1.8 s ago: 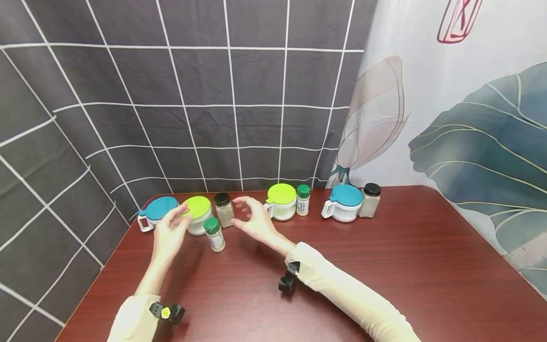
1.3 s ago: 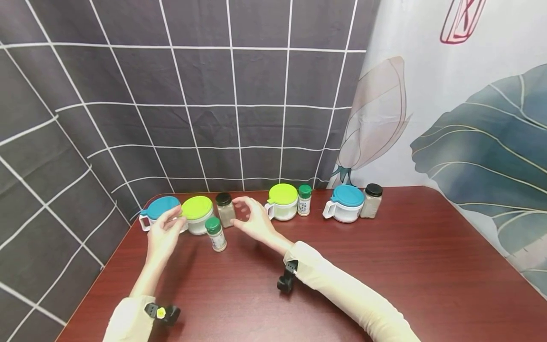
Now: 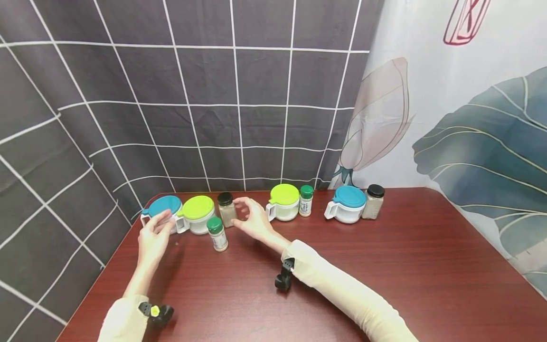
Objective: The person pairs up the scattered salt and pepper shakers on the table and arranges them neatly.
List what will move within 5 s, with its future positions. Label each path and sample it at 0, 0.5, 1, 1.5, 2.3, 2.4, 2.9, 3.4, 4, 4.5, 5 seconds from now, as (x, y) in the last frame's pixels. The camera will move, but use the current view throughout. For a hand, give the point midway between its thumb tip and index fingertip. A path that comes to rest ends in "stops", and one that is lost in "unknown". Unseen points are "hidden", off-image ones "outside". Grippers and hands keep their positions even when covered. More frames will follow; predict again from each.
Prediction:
left hand: (173, 215) (171, 216) (174, 218) (177, 217) (177, 219) (178, 220) (180, 220) (182, 222) (180, 227) stops
right hand: (235, 212) (233, 215) (232, 218) (228, 221) (218, 228) stops

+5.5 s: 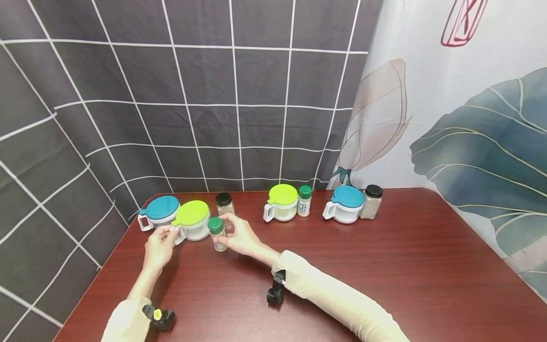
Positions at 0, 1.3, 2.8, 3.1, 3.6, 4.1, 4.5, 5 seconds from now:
white seasoning pot with lime green lid: (194, 220) (187, 225) (201, 230) (205, 231) (213, 233) (220, 233) (228, 233) (237, 233)
small shaker with green cap: (218, 234) (218, 233) (235, 231) (239, 231) (244, 231) (252, 232) (258, 234) (264, 234)
left hand: (176, 229) (167, 234) (180, 239) (184, 240) (193, 240) (201, 240) (208, 240) (219, 240)
right hand: (219, 231) (218, 230) (235, 229) (238, 229) (244, 229) (252, 230) (259, 232) (264, 232)

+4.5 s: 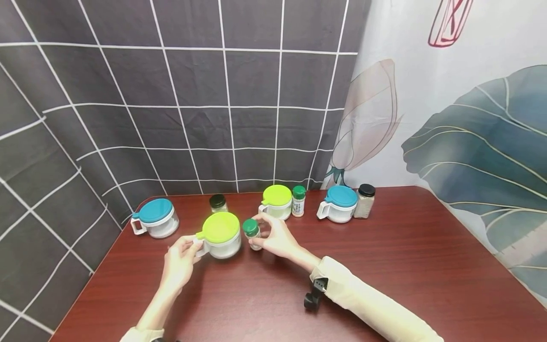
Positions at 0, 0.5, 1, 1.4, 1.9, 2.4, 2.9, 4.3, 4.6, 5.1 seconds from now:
white seasoning pot with lime green lid: (221, 235) (231, 235) (237, 234) (243, 233) (252, 232) (259, 232) (264, 231) (276, 230) stops
small shaker with green cap: (252, 235) (258, 235) (266, 234) (272, 233) (281, 232) (286, 230) (296, 229) (302, 225) stops
left hand: (202, 242) (213, 241) (219, 240) (226, 238) (234, 236) (242, 235) (248, 234) (261, 233) stops
right hand: (253, 233) (258, 232) (266, 232) (272, 230) (281, 228) (287, 226) (297, 225) (304, 221) stops

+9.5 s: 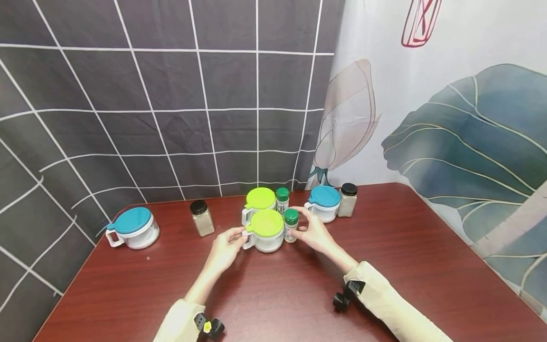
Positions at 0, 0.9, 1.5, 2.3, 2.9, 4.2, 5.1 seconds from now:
left hand: (249, 234) (236, 227) (219, 228) (203, 228) (188, 223) (158, 223) (138, 221)
right hand: (293, 221) (288, 212) (277, 205) (259, 203) (242, 205) (215, 211) (207, 209)

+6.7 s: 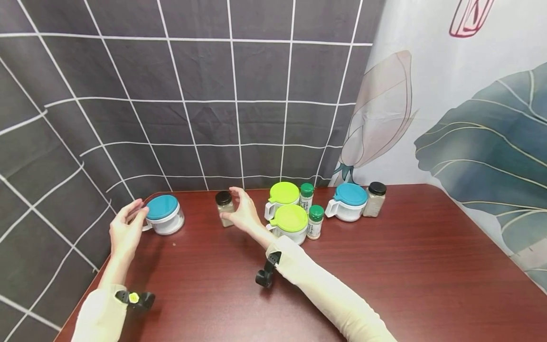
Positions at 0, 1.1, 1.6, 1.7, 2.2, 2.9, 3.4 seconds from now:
left hand: (144, 203) (143, 212) (146, 217) (148, 219) (153, 225) stops

